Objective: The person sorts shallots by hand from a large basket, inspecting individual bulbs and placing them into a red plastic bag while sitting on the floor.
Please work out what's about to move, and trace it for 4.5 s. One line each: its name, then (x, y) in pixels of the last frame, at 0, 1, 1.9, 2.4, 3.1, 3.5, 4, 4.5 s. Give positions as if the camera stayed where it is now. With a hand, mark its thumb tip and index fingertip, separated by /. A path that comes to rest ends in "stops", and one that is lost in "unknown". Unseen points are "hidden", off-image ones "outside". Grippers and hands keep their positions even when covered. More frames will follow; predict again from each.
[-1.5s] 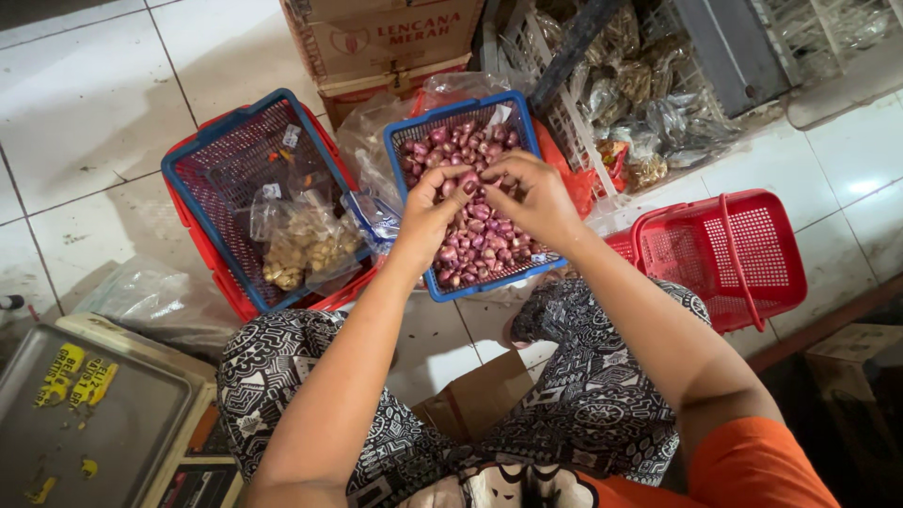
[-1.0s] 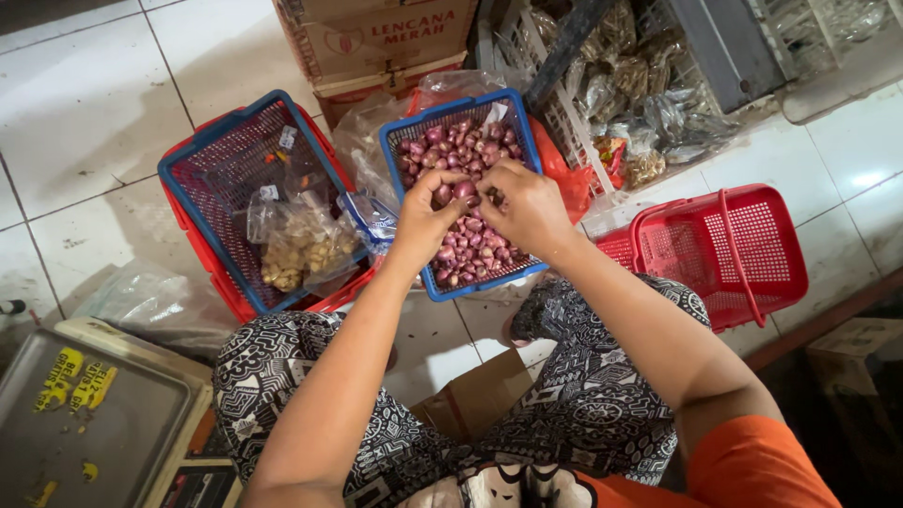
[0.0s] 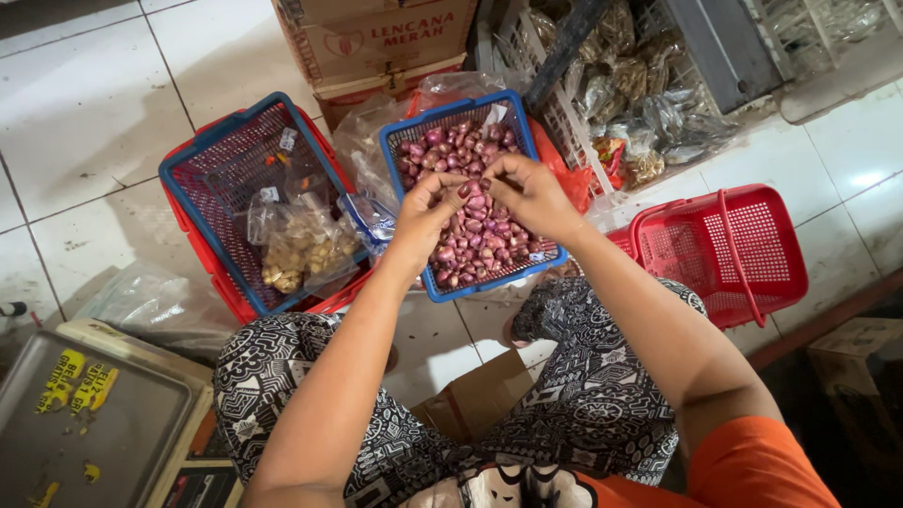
right hand: (485, 186)/(485, 183) (473, 207)/(474, 181) (485, 195)/(483, 174) (482, 193)/(481, 181) (490, 206)/(490, 198) (497, 193)/(489, 189) (479, 210)/(480, 195) (484, 205)/(483, 192)

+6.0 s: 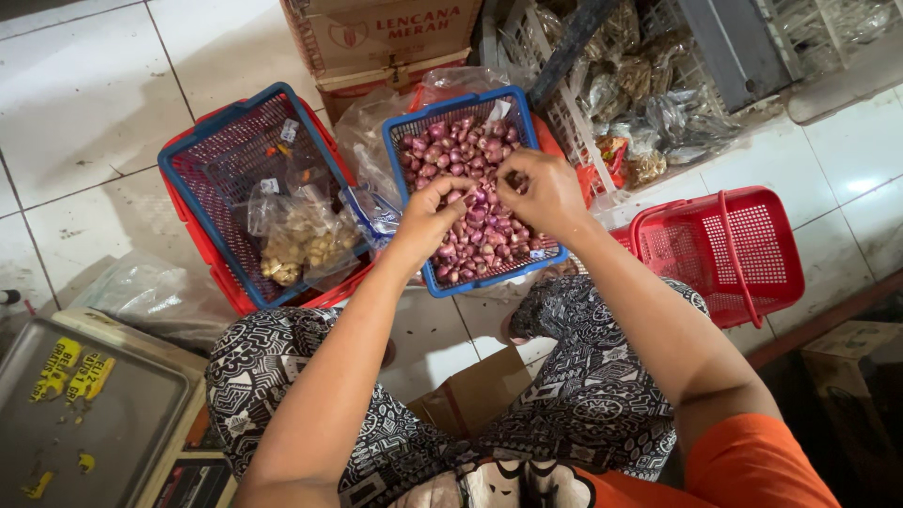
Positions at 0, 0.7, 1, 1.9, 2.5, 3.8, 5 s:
handful of purple shallots: (477, 190) (472, 193) (479, 189) (465, 184) (470, 187) (555, 198) (503, 197)
left hand: (467, 204)/(475, 187) (465, 207)/(470, 193) (469, 211)/(478, 191) (446, 176)/(452, 179) (452, 178)/(460, 178) (577, 192)/(580, 187) (505, 185)/(509, 177)
right hand: (500, 184)/(504, 176) (486, 199)/(480, 188) (494, 189)/(495, 179) (485, 191)/(473, 177) (486, 197)/(475, 173) (563, 167)/(546, 169) (509, 176)/(499, 195)

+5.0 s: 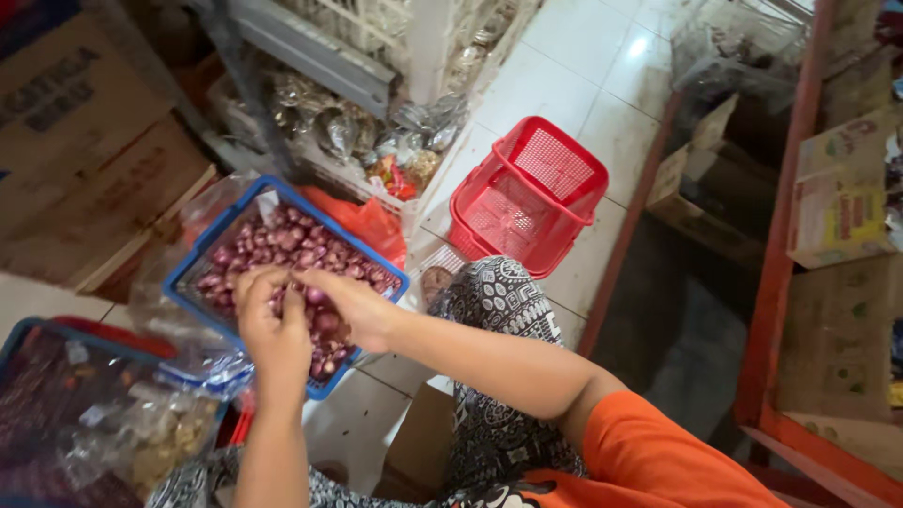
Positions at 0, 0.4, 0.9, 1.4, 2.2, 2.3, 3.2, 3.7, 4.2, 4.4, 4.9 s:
handful of purple shallots: (308, 296) (298, 293) (354, 225) (365, 211) (409, 203) (410, 209) (351, 242) (307, 268) (288, 299) (297, 303) (198, 315)
blue and clear pack of plastic bags: (206, 373) (206, 373) (206, 373) (206, 373) (206, 373) (206, 373) (206, 373) (206, 373) (206, 373) (206, 373) (247, 335)
left hand: (296, 288)/(293, 280) (295, 294)/(286, 283) (274, 276)/(240, 246) (271, 287)/(249, 265) (234, 289)/(232, 287) (220, 290)/(220, 288) (133, 393)/(111, 387) (63, 431)/(45, 422) (100, 428)/(96, 412) (251, 368)/(234, 362) (303, 332)/(294, 330)
right hand: (303, 272)/(307, 292) (305, 284)/(295, 314) (368, 187)/(335, 200) (388, 180)/(354, 190) (406, 172)/(396, 181) (404, 175)/(392, 184) (339, 200)/(327, 226) (291, 228)/(273, 246) (271, 266)/(262, 286) (281, 274)/(274, 290) (175, 289)/(177, 315)

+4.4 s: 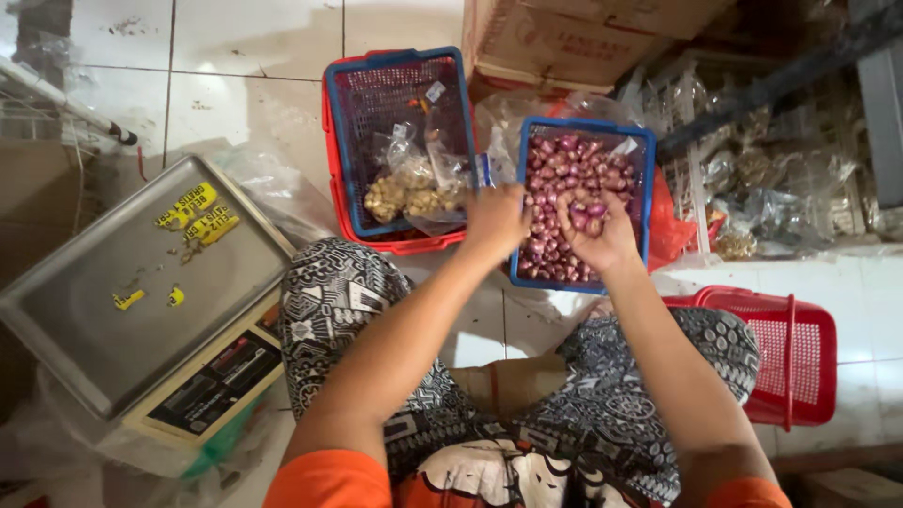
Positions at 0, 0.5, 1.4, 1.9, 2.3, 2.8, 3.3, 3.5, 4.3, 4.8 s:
handful of purple shallots: (587, 214) (518, 148) hidden hidden hidden hidden hidden hidden hidden hidden
blue and clear pack of plastic bags: (492, 171) (505, 189) (511, 172) (497, 187) (490, 178) (503, 174) (552, 151) (532, 150) (531, 97) (521, 87)
small white label: (399, 131) (399, 131) (431, 104) (451, 87) (613, 163) (668, 218) hidden hidden hidden hidden
left hand: (524, 212)/(517, 197) (534, 230)/(524, 221) (536, 244)/(530, 227) (536, 246)/(528, 230) (534, 251)/(525, 245) (491, 195)/(481, 174) (541, 148)/(522, 124) (536, 148)/(517, 123) (511, 161)/(490, 138) (532, 218)/(521, 206)
right hand: (606, 189)/(591, 192) (531, 120)/(514, 133) (422, 139)/(416, 134) (459, 117)/(454, 104) (614, 190)/(608, 176) (646, 223)/(644, 215) (535, 196)/(533, 189) (509, 187)/(513, 160) (544, 150)/(550, 129) (576, 240)/(587, 210)

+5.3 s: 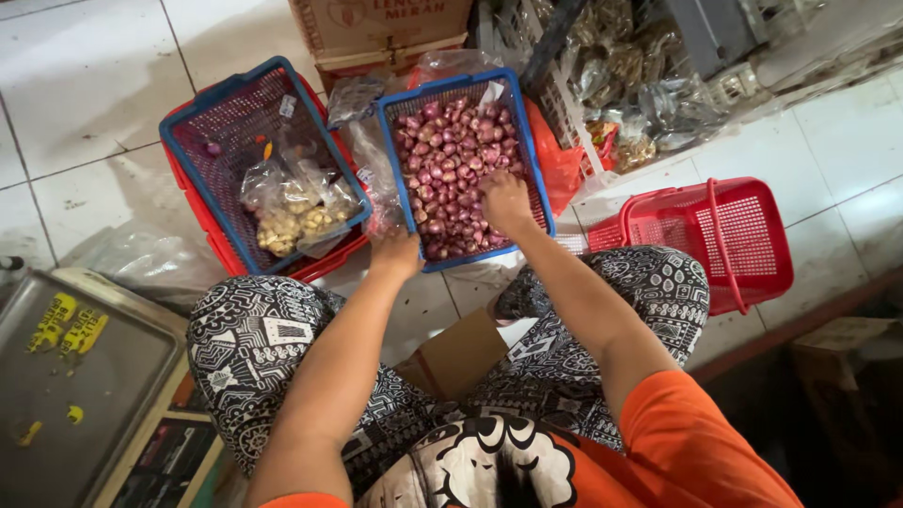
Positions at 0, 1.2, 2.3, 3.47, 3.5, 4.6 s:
few pink shallots: hidden hidden (464, 158) (471, 153) (471, 153) (473, 133)
left hand: (419, 265)/(412, 238) (421, 264)/(415, 235) (445, 144)/(459, 143) (442, 143)/(460, 129) (443, 143)/(461, 131) (458, 139)/(462, 131)
right hand: (486, 198)/(481, 190) (481, 179)/(478, 156) (471, 171)/(461, 134) (465, 168)/(466, 133) (463, 171)/(465, 132) (484, 141)/(488, 136)

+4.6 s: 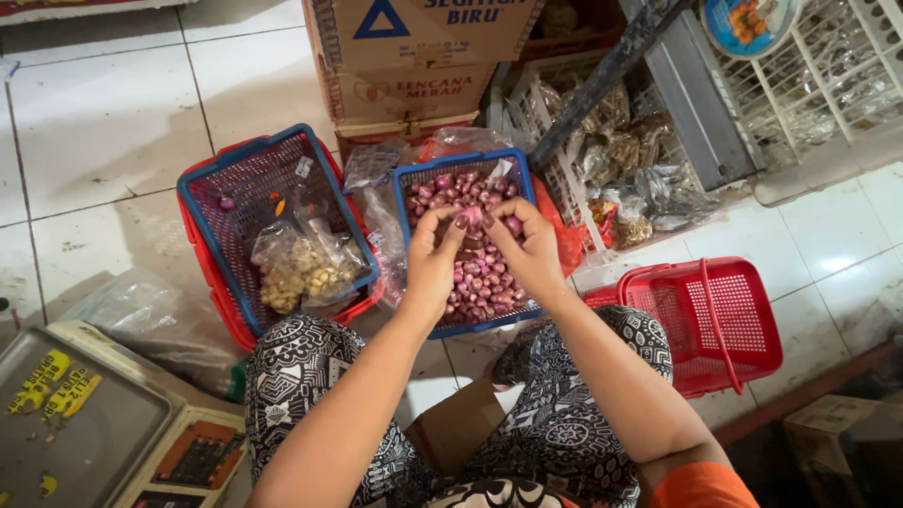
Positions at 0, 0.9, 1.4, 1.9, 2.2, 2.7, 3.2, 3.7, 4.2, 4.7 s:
left hand: (464, 222)/(467, 215) (462, 226)/(461, 200) (472, 235)/(470, 210) (473, 234)/(469, 212) (469, 229)/(466, 210) (457, 223)/(458, 207) (444, 224)/(447, 206) (460, 231)/(467, 231) (468, 232)/(474, 236) (462, 235)/(460, 225)
right hand: (488, 226)/(491, 221) (501, 222)/(497, 208) (492, 229)/(496, 224) (491, 228)/(492, 218) (489, 232)/(492, 222) (493, 232)/(493, 219) (510, 232)/(487, 194) (497, 241)/(490, 192) (491, 246)/(485, 203) (486, 241)/(481, 212)

